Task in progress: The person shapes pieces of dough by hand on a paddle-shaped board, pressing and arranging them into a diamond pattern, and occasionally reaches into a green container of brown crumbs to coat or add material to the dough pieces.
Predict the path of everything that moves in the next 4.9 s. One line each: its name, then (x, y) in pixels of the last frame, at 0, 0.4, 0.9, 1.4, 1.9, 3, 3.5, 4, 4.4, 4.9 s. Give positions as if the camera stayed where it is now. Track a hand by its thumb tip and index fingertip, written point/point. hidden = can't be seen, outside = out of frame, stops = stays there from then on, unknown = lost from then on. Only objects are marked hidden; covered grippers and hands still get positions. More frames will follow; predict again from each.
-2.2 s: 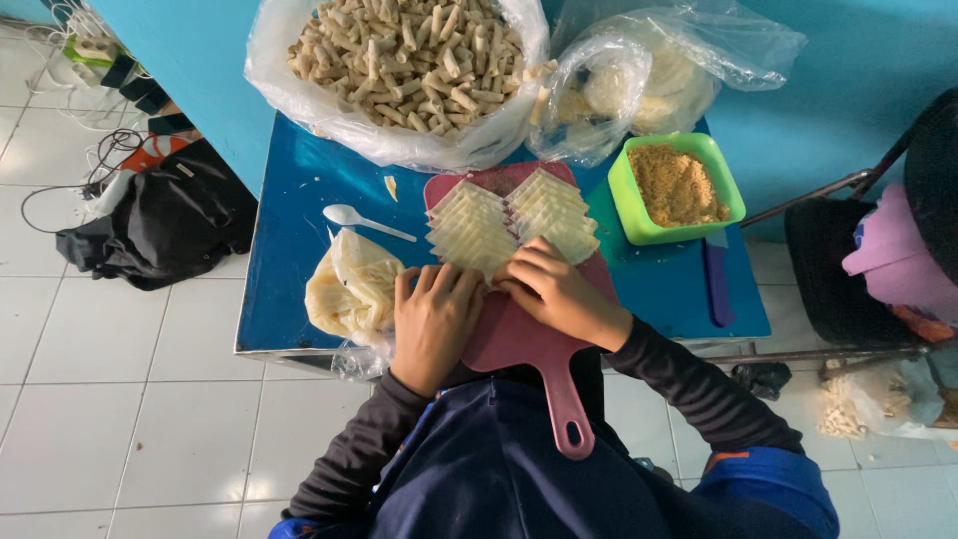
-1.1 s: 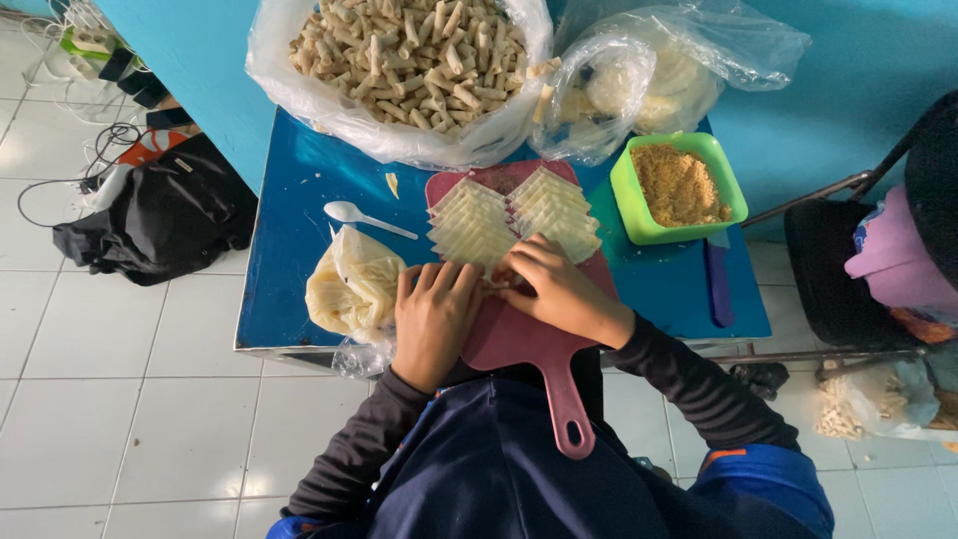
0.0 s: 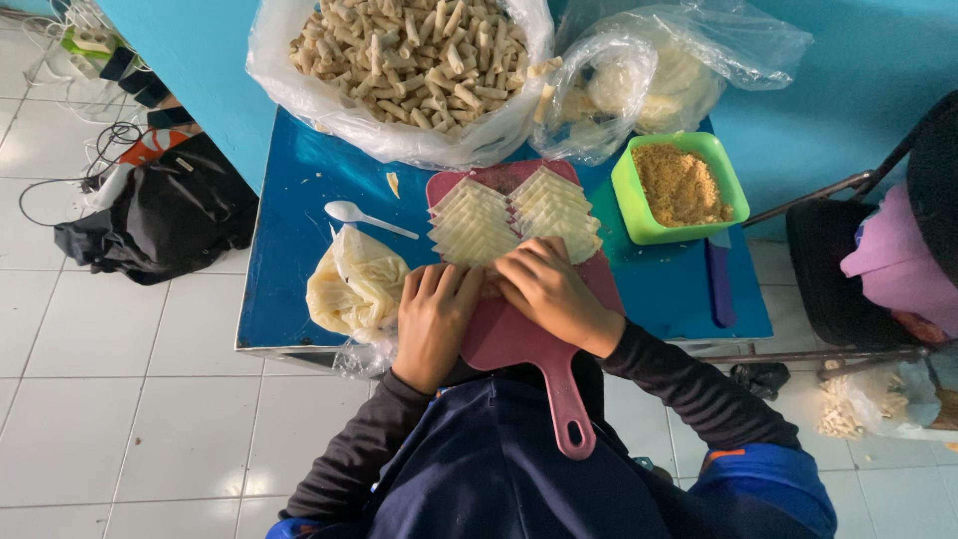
thin pale dough wrapper: (489, 281) (492, 273) (487, 266) (480, 250) (490, 227) hidden hidden hidden hidden hidden
left hand: (471, 296)/(477, 265) (471, 290)/(478, 261) (469, 289)/(474, 249) (465, 279)/(466, 235) (466, 309)/(474, 274) (458, 316)/(466, 286) (448, 294)/(446, 274) (463, 288)/(447, 277) (478, 288)/(452, 281) (468, 279)/(451, 275)
right hand: (502, 286)/(495, 267) (500, 274)/(501, 260) (510, 282)/(497, 260) (505, 274)/(488, 249) (504, 236)/(501, 223) (642, 197)/(643, 189) (653, 179)/(657, 181) (487, 267)/(490, 261) (489, 281)/(486, 266) (493, 272)/(492, 263)

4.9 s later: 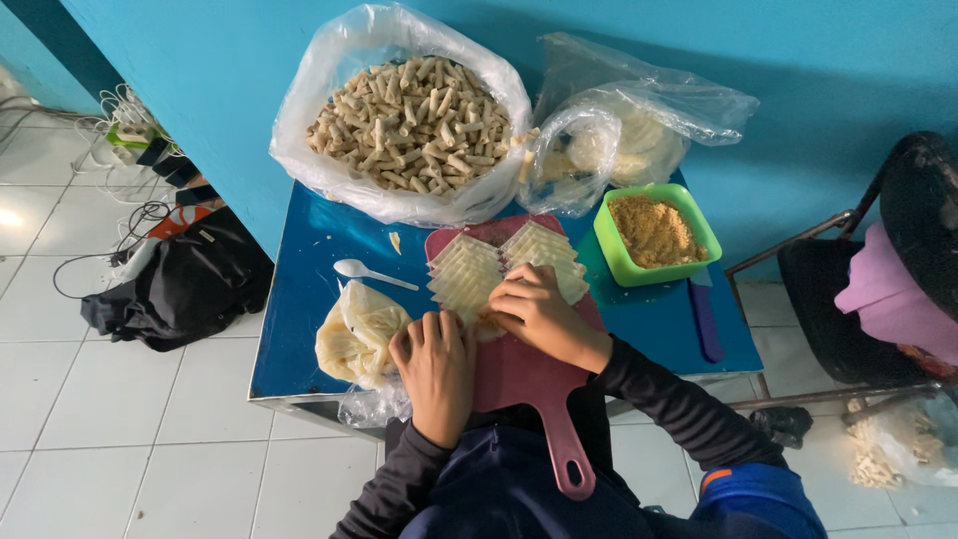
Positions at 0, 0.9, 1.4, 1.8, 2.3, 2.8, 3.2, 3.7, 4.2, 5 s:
left hand: (468, 327)/(452, 324) (479, 325)/(473, 318) (484, 328)/(481, 308) (481, 329)/(477, 307) (473, 345)/(473, 328) (471, 314)/(464, 312) (476, 315)/(471, 313) (474, 329)/(475, 314) (471, 320)/(475, 305) (463, 320)/(469, 295)
right hand: (492, 320)/(491, 311) (516, 316)/(520, 304) (505, 318)/(506, 304) (501, 322)/(497, 310) (514, 335)/(493, 323) (498, 332)/(495, 316) (493, 315)/(489, 303) (497, 327)/(497, 311) (497, 315)/(492, 301) (497, 309)/(495, 295)

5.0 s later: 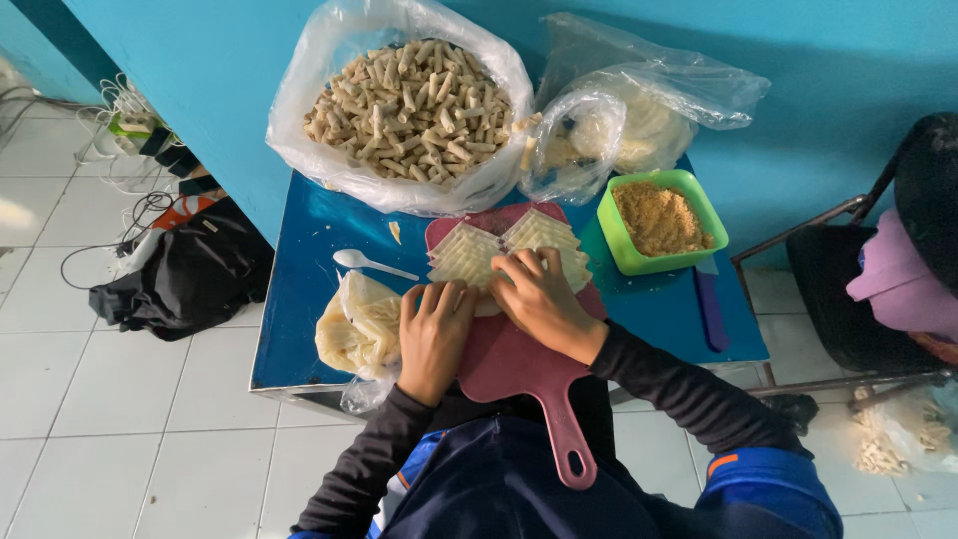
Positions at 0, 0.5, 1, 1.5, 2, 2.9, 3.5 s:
thin pale dough wrapper: (485, 293) (476, 279) (506, 164) hidden hidden hidden hidden
left hand: (465, 310)/(471, 285) (465, 319)/(472, 289) (468, 334)/(471, 306) (465, 337)/(472, 312) (465, 338)/(475, 311) (483, 312)/(446, 303) (471, 313)/(447, 307)
right hand: (500, 298)/(498, 284) (490, 289)/(483, 271) (542, 189)/(543, 148) (635, 242)/(625, 222) (640, 229)/(642, 223) (490, 302)/(481, 290) (487, 302)/(492, 292)

